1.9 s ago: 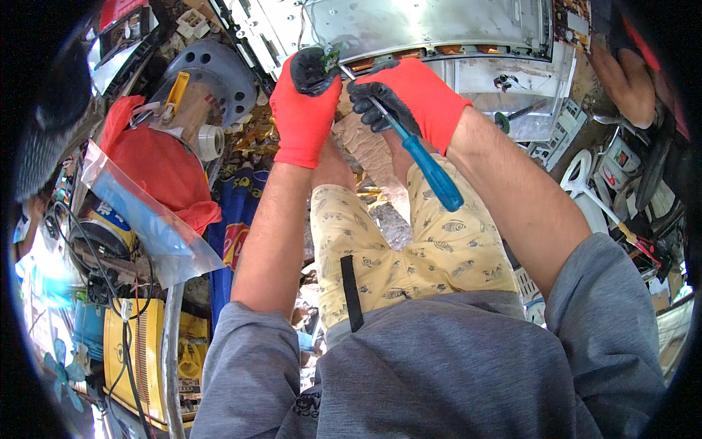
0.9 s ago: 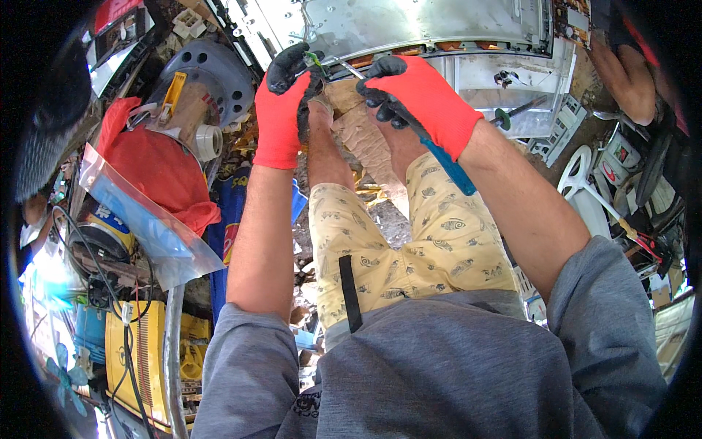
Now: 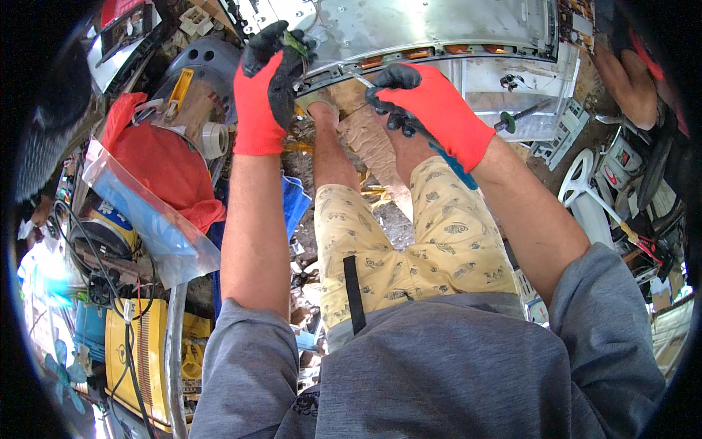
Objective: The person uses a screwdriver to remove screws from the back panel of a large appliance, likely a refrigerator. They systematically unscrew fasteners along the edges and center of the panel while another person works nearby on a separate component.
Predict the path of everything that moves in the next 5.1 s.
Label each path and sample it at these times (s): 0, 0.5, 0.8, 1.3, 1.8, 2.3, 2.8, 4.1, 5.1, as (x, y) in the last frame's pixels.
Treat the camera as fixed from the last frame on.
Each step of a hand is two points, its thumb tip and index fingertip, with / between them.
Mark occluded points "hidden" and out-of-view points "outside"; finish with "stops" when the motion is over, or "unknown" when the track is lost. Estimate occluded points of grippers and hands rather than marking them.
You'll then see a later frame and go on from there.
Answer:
blue-handled screwdriver: (426, 139) (424, 139) (412, 141) (428, 164) (422, 243) (378, 184) (364, 113) (331, 101) (342, 96)
small green circuit board with wire: (296, 45) (260, 27) stops
left hand: (281, 51)/(275, 27) (203, 33)/(201, 27) (287, 87)/(291, 76) (342, 76)/(342, 60) (381, 155)/(395, 151) (329, 127)/(346, 125) (330, 89)/(347, 86) (338, 85)/(309, 71) (342, 76)/(350, 77)
right hand: (378, 95)/(377, 97) (380, 102)/(381, 105) (373, 113)/(372, 116) (393, 122)/(388, 124) (409, 190)/(392, 204) (378, 185)/(367, 185) (363, 144)/(359, 122) (345, 108)/(352, 109) (321, 123)/(327, 111)

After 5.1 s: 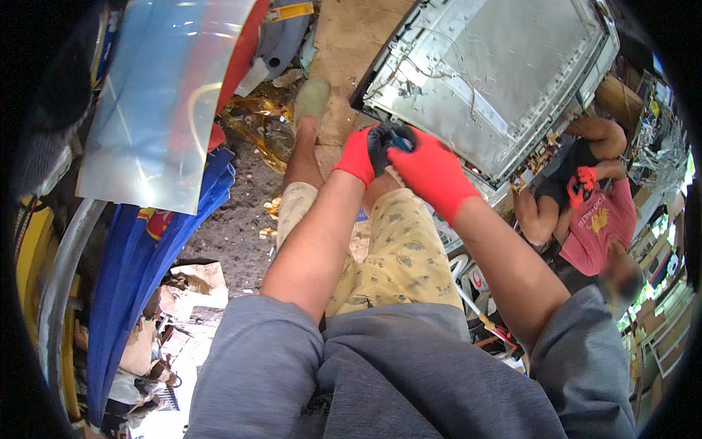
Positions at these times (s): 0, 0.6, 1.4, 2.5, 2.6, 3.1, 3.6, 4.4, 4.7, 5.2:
blue-handled screwdriver: (398, 139) (408, 143) (409, 142) (407, 138) (409, 143) (428, 160) (456, 197) (471, 163) (448, 104) (444, 88)
small green circuit board with wire: (397, 55) (397, 55) (397, 55) (397, 55) (397, 55) (397, 55) (397, 55) (413, 99) (401, 116) (421, 117)
left hand: (391, 124)/(397, 128) (392, 120)/(401, 124) (394, 122)/(402, 125) (391, 119)/(402, 119) (392, 120)/(402, 121) (367, 113)/(387, 117) (422, 120)/(420, 118) (416, 127)/(407, 95) (404, 119)/(402, 92) (377, 38)/(403, 15)
right hand: (398, 149)/(398, 143) (414, 156)/(413, 151) (420, 173)/(421, 146) (421, 175)/(426, 143) (419, 170)/(428, 139) (446, 198)/(453, 169) (470, 238)/(473, 215) (476, 205)/(468, 186) (459, 155)/(460, 130) (451, 121)/(458, 107)

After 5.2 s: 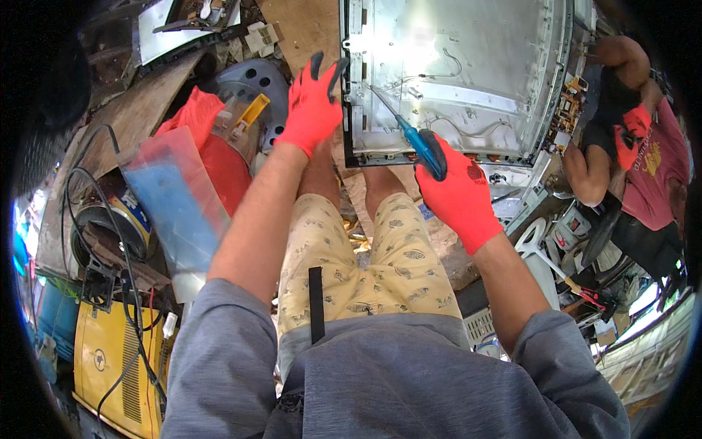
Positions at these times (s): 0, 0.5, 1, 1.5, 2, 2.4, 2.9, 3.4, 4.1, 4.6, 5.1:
blue-handled screwdriver: (406, 128) (417, 132) (419, 109) (381, 106) (372, 109) (372, 107) (352, 91) (357, 80) (338, 89) (372, 71) (321, 85)
left hand: (335, 96)/(341, 61) (333, 112)/(319, 85) (370, 89)/(367, 59) (372, 118)/(364, 94) (370, 101)/(347, 87) (367, 93)/(344, 83) (359, 89)/(347, 78) (351, 103)/(347, 82) (360, 100)/(347, 95) (379, 77)/(356, 62) (355, 83)/(348, 72)
right hand: (420, 165)/(431, 136) (440, 173)/(443, 144) (443, 149)/(443, 124) (400, 130)/(410, 124) (384, 141)/(397, 134) (385, 133)/(399, 132) (355, 95)/(370, 108) (364, 77)/(368, 90) (348, 103)/(369, 100) (354, 79)/(367, 71) (332, 112)/(348, 97)

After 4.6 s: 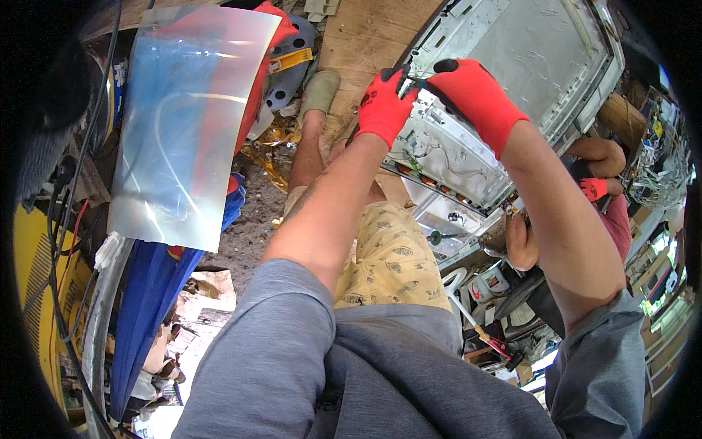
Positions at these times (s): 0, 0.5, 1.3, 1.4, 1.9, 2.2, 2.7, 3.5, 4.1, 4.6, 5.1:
blue-handled screwdriver: (424, 83) (397, 70) hidden hidden hidden (405, 92) (403, 98) (408, 104) (449, 130) (440, 120) (435, 112)
left hand: (418, 91)/(403, 70) (394, 85)/(390, 74) (399, 97)/(401, 78) (401, 90)/(408, 73) (408, 93)/(416, 78) (397, 93)/(408, 76) (393, 96)/(404, 78) (393, 95)/(403, 78) (381, 98)/(376, 64) (380, 86)/(370, 68) (387, 85)/(376, 72)
right hand: (426, 82)/(432, 83) (395, 96)/(410, 92) (413, 119)/(417, 94) (411, 112)/(410, 85) (417, 110)/(417, 100) (417, 125)/(418, 104) (422, 121)/(425, 86) (418, 142)/(419, 112) (445, 177)/(449, 157) (433, 167)/(441, 144) (429, 154)/(436, 132)

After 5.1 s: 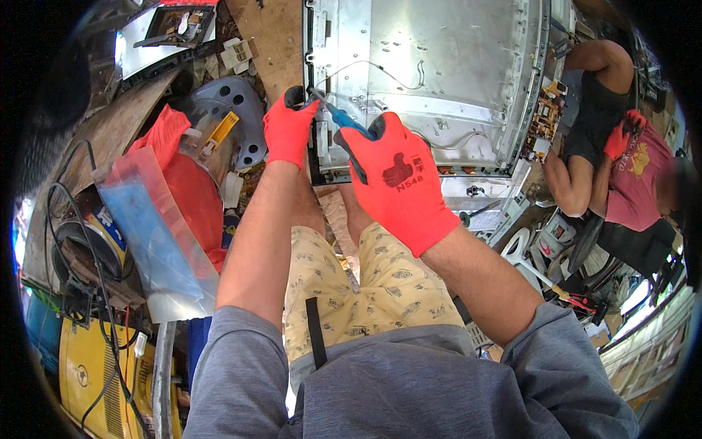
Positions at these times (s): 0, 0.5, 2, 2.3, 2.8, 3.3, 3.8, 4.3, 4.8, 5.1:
blue-handled screwdriver: (340, 117) (333, 113) (339, 126) (338, 121) (333, 120) (333, 117) (320, 115) (309, 114) (310, 111) (310, 128)
left hand: (317, 101)/(304, 93) (317, 101)/(304, 92) (311, 112)/(290, 89) (312, 104)/(293, 89) (314, 106)/(298, 92) (314, 105)/(298, 93) (313, 106)/(305, 83) (301, 114)/(300, 94) (308, 118)/(305, 102) (312, 122)/(311, 100)
right hand: (359, 166)/(352, 139) (353, 162)/(349, 137) (347, 191)/(331, 161) (342, 180)/(324, 152) (345, 176)/(327, 148) (340, 173)/(323, 146) (321, 161)/(300, 125) (301, 177)/(281, 139) (304, 171)/(283, 129) (312, 167)/(298, 126)

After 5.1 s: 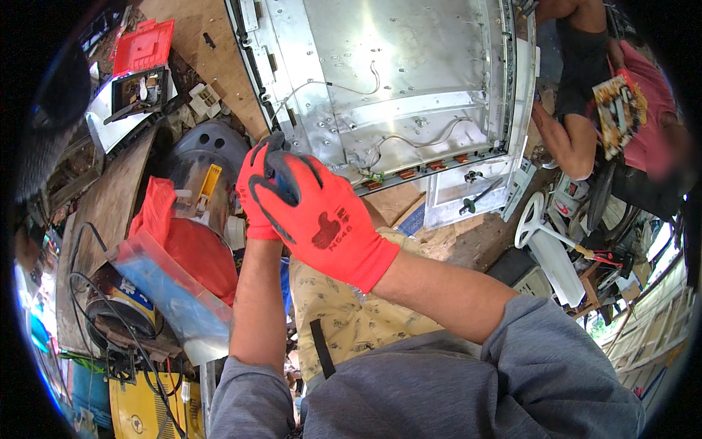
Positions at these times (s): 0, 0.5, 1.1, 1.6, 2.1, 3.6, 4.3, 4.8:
blue-handled screwdriver: (279, 176) (319, 173) (360, 130) (329, 133) (342, 192) (301, 194) (307, 193) (312, 203)
left hand: (284, 163)/(277, 141) (293, 156)/(264, 132) (322, 157)/(296, 134) (278, 151)/(255, 137) (292, 160)/(279, 141) (291, 147)/(272, 126) (285, 142)/(270, 120) (286, 147)/(268, 121)
right hand: (287, 219)/(261, 187) (339, 231)/(330, 192) (396, 149)/(398, 121) (352, 166)/(357, 135) (365, 219)/(361, 203) (307, 206)/(299, 207) (317, 206)/(317, 206) (318, 216)/(320, 216)

